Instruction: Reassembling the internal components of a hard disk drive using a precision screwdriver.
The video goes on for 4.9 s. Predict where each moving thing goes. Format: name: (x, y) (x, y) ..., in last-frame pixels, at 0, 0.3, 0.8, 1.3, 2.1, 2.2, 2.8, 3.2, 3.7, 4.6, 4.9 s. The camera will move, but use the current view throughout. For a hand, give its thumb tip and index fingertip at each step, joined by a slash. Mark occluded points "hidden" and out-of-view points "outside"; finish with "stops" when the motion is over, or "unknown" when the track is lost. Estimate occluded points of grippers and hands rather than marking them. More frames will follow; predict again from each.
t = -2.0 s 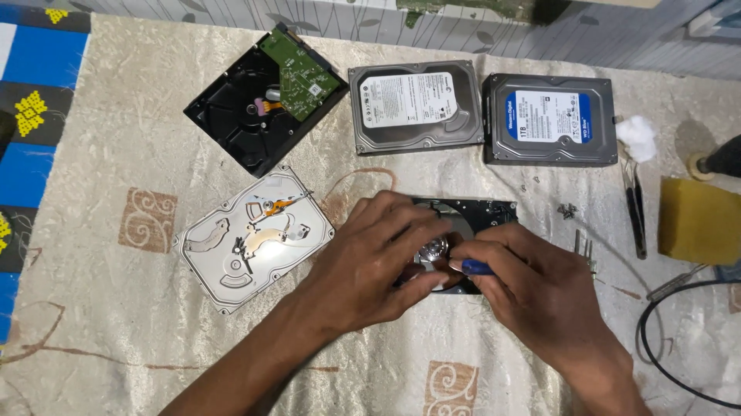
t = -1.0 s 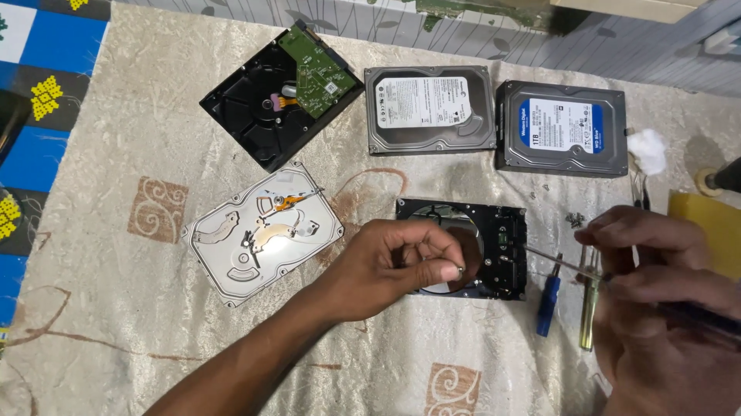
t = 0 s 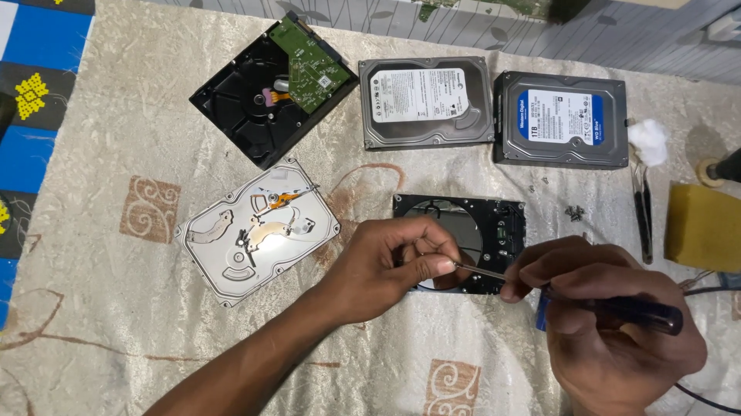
precision screwdriver with dark blue handle: (591, 303) (589, 305) (584, 312) (580, 307) (618, 277) (554, 270) (500, 303) (479, 270) (463, 273) (476, 263) (466, 274)
left hand: (454, 264)/(456, 264) (454, 262)/(457, 262) (460, 267)/(461, 263) (461, 269)/(460, 260) (446, 256)/(449, 256) (445, 255)/(447, 261) (449, 269)/(448, 274) (424, 238)/(435, 222) (419, 239)/(432, 225) (431, 264)/(433, 226) (429, 260)/(432, 228)
right hand: (561, 305)/(561, 288) (554, 303)/(558, 290) (550, 296)/(547, 296) (545, 281)/(543, 294) (573, 266)/(577, 257) (530, 263)/(513, 259) (465, 288)/(456, 268) (469, 265)/(454, 250) (469, 255)/(445, 258) (479, 256)/(445, 244) (484, 253)/(448, 240)

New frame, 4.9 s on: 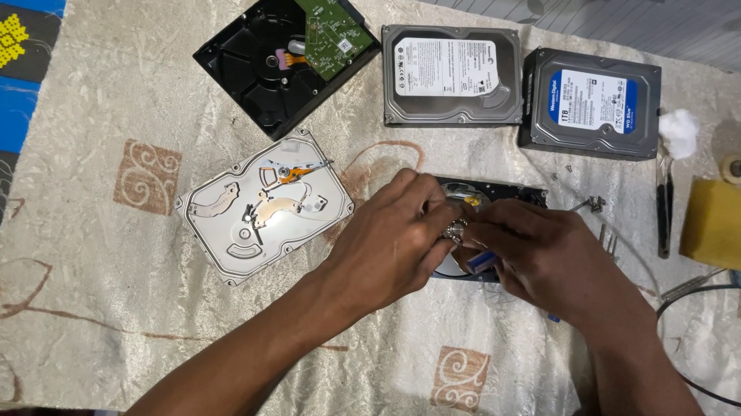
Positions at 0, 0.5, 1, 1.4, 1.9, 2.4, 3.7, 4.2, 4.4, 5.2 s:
precision screwdriver with dark blue handle: (483, 261) (471, 264) (492, 245) (489, 250) (488, 254) (487, 250) (490, 238) (487, 245) (486, 247) (492, 223)
right hand: (503, 241)/(467, 226) (503, 242)/(459, 232) (487, 240)/(467, 224) (482, 244)/(462, 233) (483, 247)/(460, 223) (489, 246)/(466, 231) (478, 246)/(467, 231) (489, 243)/(466, 235) (475, 245)/(465, 239) (464, 247)/(476, 234)

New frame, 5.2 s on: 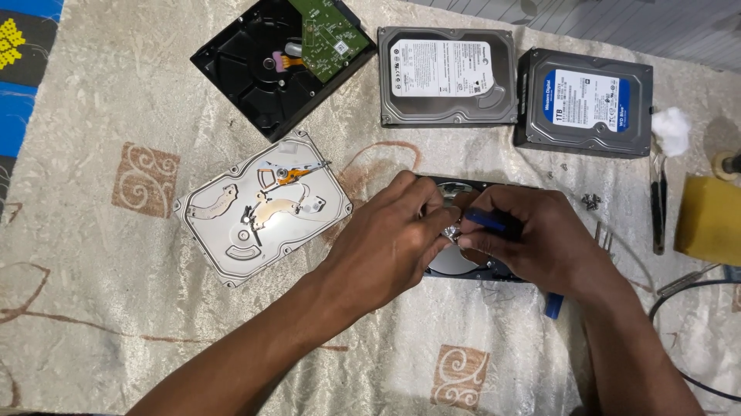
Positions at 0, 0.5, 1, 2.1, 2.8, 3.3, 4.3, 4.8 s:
precision screwdriver with dark blue handle: (489, 221) (494, 214) (629, 264) (600, 255) (623, 267) (510, 262) (489, 237) (491, 251)
left hand: (444, 242)/(451, 215) (443, 245)/(452, 215) (464, 246)/(464, 229) (463, 246)/(469, 228) (469, 237)/(468, 231) (452, 242)/(462, 213) (446, 242)/(461, 222) (446, 240)/(460, 217)
right hand: (462, 245)/(473, 232) (471, 241)/(478, 230) (596, 271)/(616, 243) (573, 244)/(593, 233) (602, 241)/(578, 245) (482, 245)/(482, 228) (467, 238)/(473, 219) (467, 251)/(472, 223)

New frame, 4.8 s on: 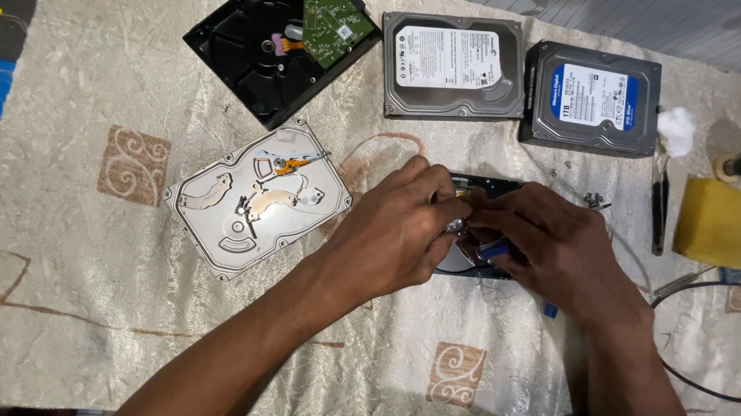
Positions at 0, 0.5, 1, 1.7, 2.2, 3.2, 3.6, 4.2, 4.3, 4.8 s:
precision screwdriver with dark blue handle: (494, 250) (490, 254) (478, 250) (487, 260) (492, 257) (499, 248) (489, 251) (489, 256) stops
right hand: (470, 249)/(476, 221) (489, 249)/(470, 217) (486, 241)/(466, 211) (486, 227)/(468, 216) (483, 232)/(471, 211) (487, 241)/(469, 224) (475, 253)/(473, 216) stops

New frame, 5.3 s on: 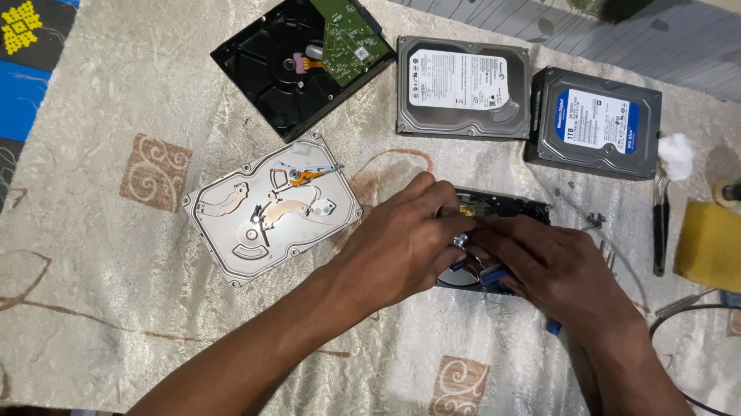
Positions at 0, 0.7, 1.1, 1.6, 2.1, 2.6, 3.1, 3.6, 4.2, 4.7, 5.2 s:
precision screwdriver with dark blue handle: (494, 274) (577, 233) (589, 246) (585, 250) (584, 230) (571, 228) (569, 236) (560, 241) (546, 242) (540, 238) (542, 238)
left hand: (459, 256)/(467, 231) (465, 254)/(477, 239) (468, 256)/(483, 239) (465, 256)/(486, 239) (465, 258)/(475, 233) (466, 255)/(475, 236) (467, 254)/(478, 235) (469, 257)/(477, 237) (462, 259)/(476, 226) (464, 259)/(478, 224) (464, 259)/(472, 230)
right hand: (484, 273)/(479, 235) (560, 243)/(565, 215) (580, 253)/(591, 231) (574, 255)/(587, 235) (579, 231)/(595, 214) (569, 232)/(581, 214) (561, 246)/(574, 222) (544, 244)/(566, 226) (516, 249)/(550, 234) (503, 248)/(573, 226) (549, 243)/(555, 205)

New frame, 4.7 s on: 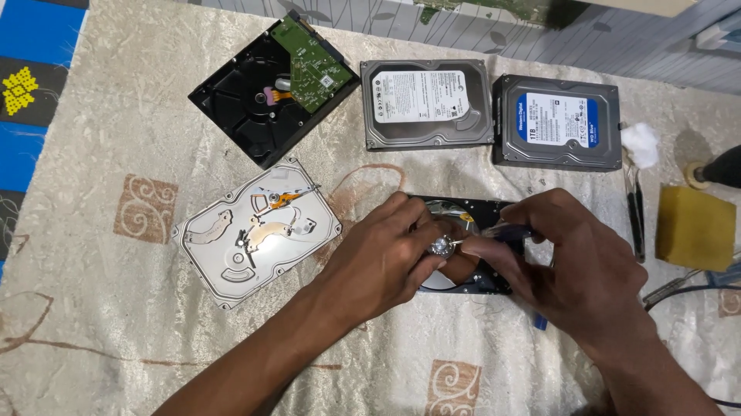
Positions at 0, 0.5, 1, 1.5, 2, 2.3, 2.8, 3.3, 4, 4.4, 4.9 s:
precision screwdriver with dark blue handle: (498, 233) (496, 233) (509, 248) (518, 246) (509, 244) (503, 240) (524, 244) (502, 247) (532, 250) (502, 249) (506, 254)
left hand: (440, 261)/(449, 227) (440, 261)/(444, 232) (441, 262)/(445, 228) (462, 258)/(470, 220) (488, 255)/(484, 243) (446, 262)/(453, 221) (447, 260)/(459, 226) (477, 250)/(477, 239) (443, 264)/(461, 236) (478, 250)/(474, 243) (445, 263)/(451, 238)
right hand: (466, 247)/(526, 219) (502, 237)/(506, 202) (464, 230)/(561, 272) (459, 228)/(563, 271) (518, 267)/(519, 191) (513, 255)/(508, 219) (488, 225)/(565, 258) (509, 304)/(520, 215) (471, 243)/(573, 268) (488, 299)/(543, 210) (509, 277)/(501, 236)

